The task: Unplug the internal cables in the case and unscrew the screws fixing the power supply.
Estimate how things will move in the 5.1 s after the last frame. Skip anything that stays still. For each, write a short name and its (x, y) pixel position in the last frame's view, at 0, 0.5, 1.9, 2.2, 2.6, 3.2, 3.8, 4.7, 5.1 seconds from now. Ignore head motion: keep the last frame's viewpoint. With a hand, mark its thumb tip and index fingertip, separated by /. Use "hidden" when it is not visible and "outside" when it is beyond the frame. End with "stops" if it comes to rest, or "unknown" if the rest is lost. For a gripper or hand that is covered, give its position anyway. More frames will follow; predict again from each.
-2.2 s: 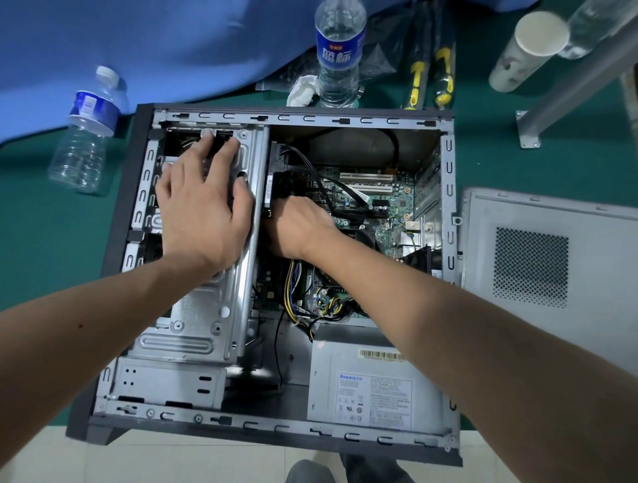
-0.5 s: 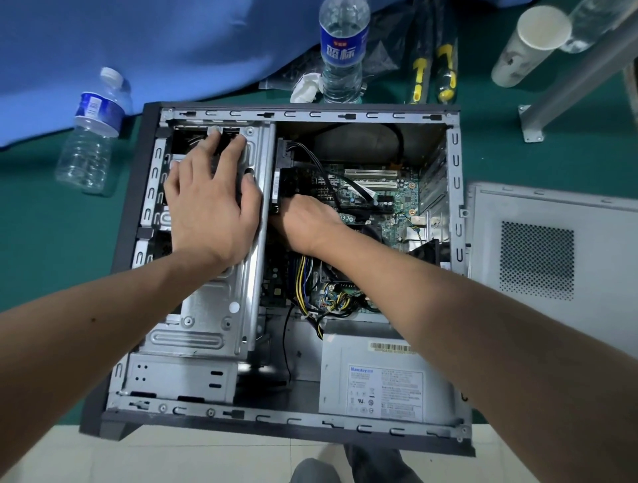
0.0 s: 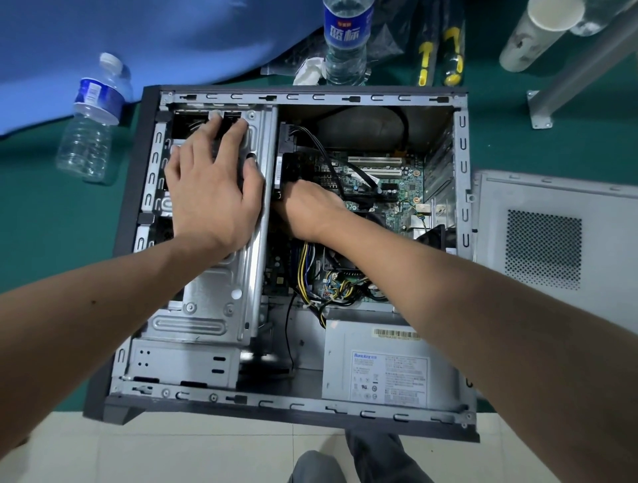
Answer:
multicolored power cable bundle: (305, 268) (305, 270) (322, 305) (322, 305) (304, 257) stops
green and yellow screwdriver: hidden hidden hidden hidden hidden hidden (471, 378) (486, 351) (605, 386)
left hand: (247, 160)/(238, 122) (248, 160)/(239, 122) (248, 160)/(238, 125) (247, 160)/(238, 126) (248, 161)/(237, 126) (249, 160)/(239, 126) (282, 272)/(246, 225) (287, 277)/(244, 229) (301, 273)/(249, 238)
right hand: (293, 210)/(290, 213) (297, 214)/(297, 215) (315, 291)/(389, 307) (323, 294)/(340, 290) (306, 194)/(312, 175) (429, 208)/(425, 177) (451, 185)/(441, 157) (462, 383)/(468, 381) (560, 413)/(548, 384)

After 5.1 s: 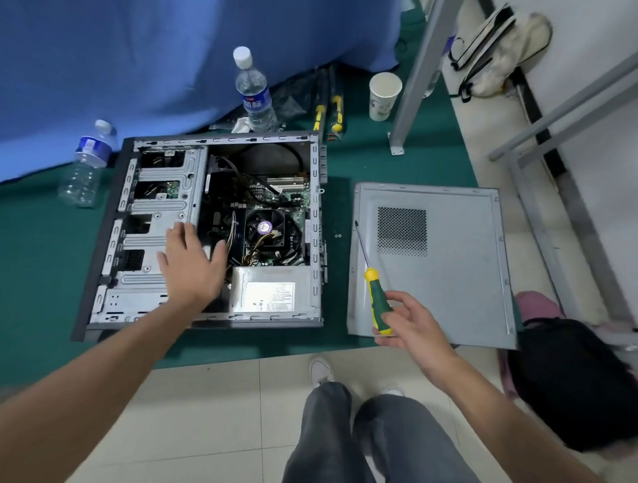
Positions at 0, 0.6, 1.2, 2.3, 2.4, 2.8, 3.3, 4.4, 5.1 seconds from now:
green and yellow screwdriver: (372, 276) (407, 272) (405, 274) (402, 272) (402, 267) (401, 263) (400, 265) (394, 264) (395, 261)
left hand: (218, 241)/(187, 223) (299, 261)/(288, 280) stops
right hand: (384, 317)/(378, 302) (422, 274)/(418, 276) (417, 273)/(416, 277) (413, 271)/(412, 270) (413, 268)/(413, 266) (412, 268)/(413, 265) (416, 260)/(416, 256) (418, 260)/(417, 243) (419, 251)/(419, 254)

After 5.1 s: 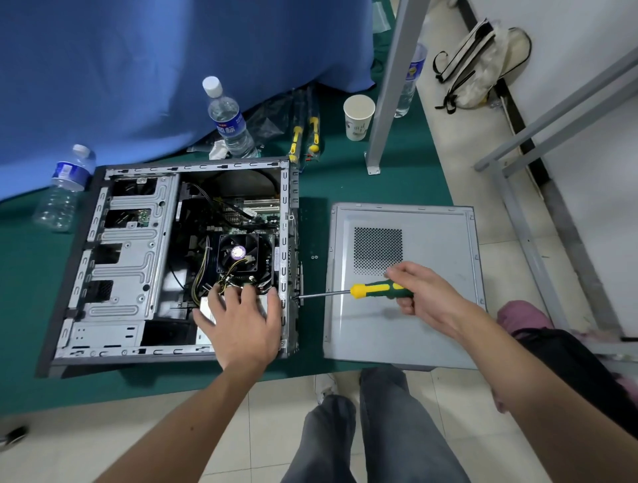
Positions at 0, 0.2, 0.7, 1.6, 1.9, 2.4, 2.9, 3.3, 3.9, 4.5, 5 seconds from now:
green and yellow screwdriver: (358, 291) (359, 295) (359, 300) (359, 293) (359, 296) (359, 296) (363, 295) (378, 295) (341, 282) (333, 253) (337, 254)
small silver screw: (298, 298) (298, 298) (297, 297) (297, 296) (297, 296) (297, 296) (300, 299) (306, 280) (313, 296) hidden hidden
left hand: (270, 291)/(257, 305) (269, 291)/(257, 306) (269, 290)/(258, 307) (273, 295)/(259, 294) (281, 295)/(264, 287) (292, 304)/(291, 290) (297, 297)/(296, 294) (303, 284)/(307, 277) (314, 292)/(325, 314) (268, 275)/(260, 289) (269, 276)/(261, 295)
right hand: (387, 276)/(387, 279) (384, 285)/(386, 285) (386, 280)/(386, 300) (389, 286)/(389, 277) (387, 281)/(385, 287) (387, 293)/(388, 281) (388, 285)/(390, 282) (388, 311)/(381, 319) (316, 299)/(320, 299) (328, 262)/(331, 277) (329, 266)/(330, 275)

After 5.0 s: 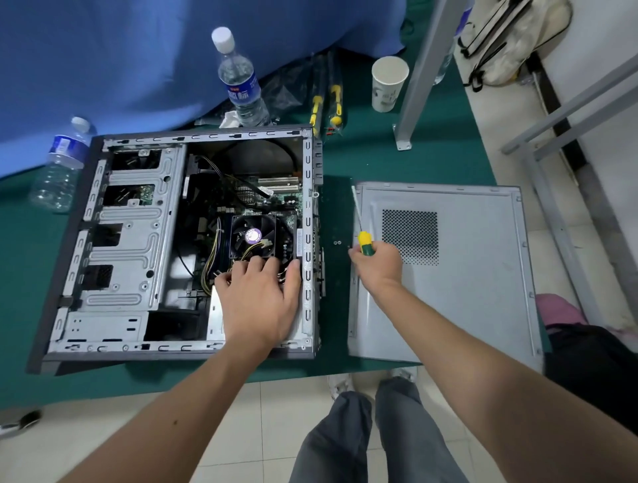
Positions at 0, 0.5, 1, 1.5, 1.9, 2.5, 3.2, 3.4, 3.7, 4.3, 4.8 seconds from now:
green and yellow screwdriver: (365, 239) (388, 302) (400, 352) (388, 346) (386, 343) (385, 341) (386, 333) stops
left hand: (291, 262)/(280, 284) (294, 262)/(279, 292) (301, 273)/(284, 300) (304, 275)/(287, 307) stops
right hand: (355, 252)/(356, 262) (387, 326)/(392, 307) (412, 347)/(414, 347) (402, 340)/(403, 341) (399, 340)/(399, 337) (403, 314)/(401, 335) (406, 319)/(407, 317) (409, 316)/(409, 319) (410, 313)/(411, 330) (411, 326)/(413, 310) (409, 314)/(412, 323)

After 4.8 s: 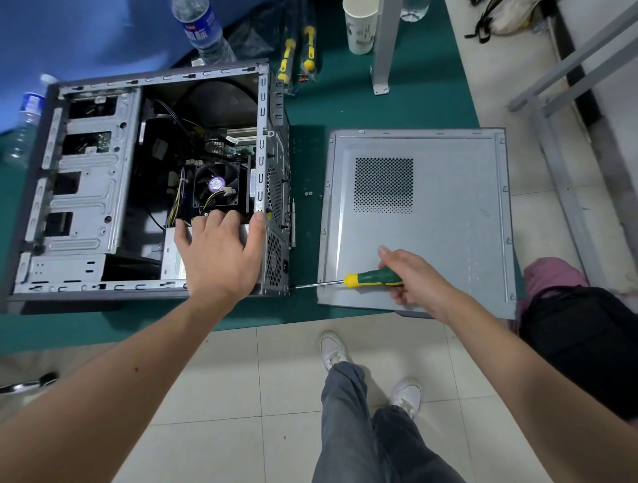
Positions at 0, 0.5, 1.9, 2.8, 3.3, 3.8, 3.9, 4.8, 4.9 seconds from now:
green and yellow screwdriver: (351, 281) (351, 279) (351, 280) (351, 278) (373, 268) (387, 211) (373, 199) (315, 182) (314, 182)
small silver screw: (293, 288) (293, 288) (293, 287) (293, 285) (317, 258) (343, 228) (342, 230) hidden hidden
left hand: (255, 212)/(241, 248) (255, 212)/(241, 247) (256, 216)/(243, 222) (286, 274)/(290, 270) (296, 257)/(294, 261) (345, 222)/(342, 241) (343, 220)/(340, 240) (243, 193)/(242, 215) (244, 195)/(243, 219)
right hand: (375, 260)/(379, 270) (377, 266)/(381, 261) (375, 260)/(378, 268) (380, 272)/(380, 258) (403, 269)/(405, 254) (365, 252)/(364, 238) (345, 237)/(350, 231) (314, 203)/(318, 207) (312, 201)/(316, 206)

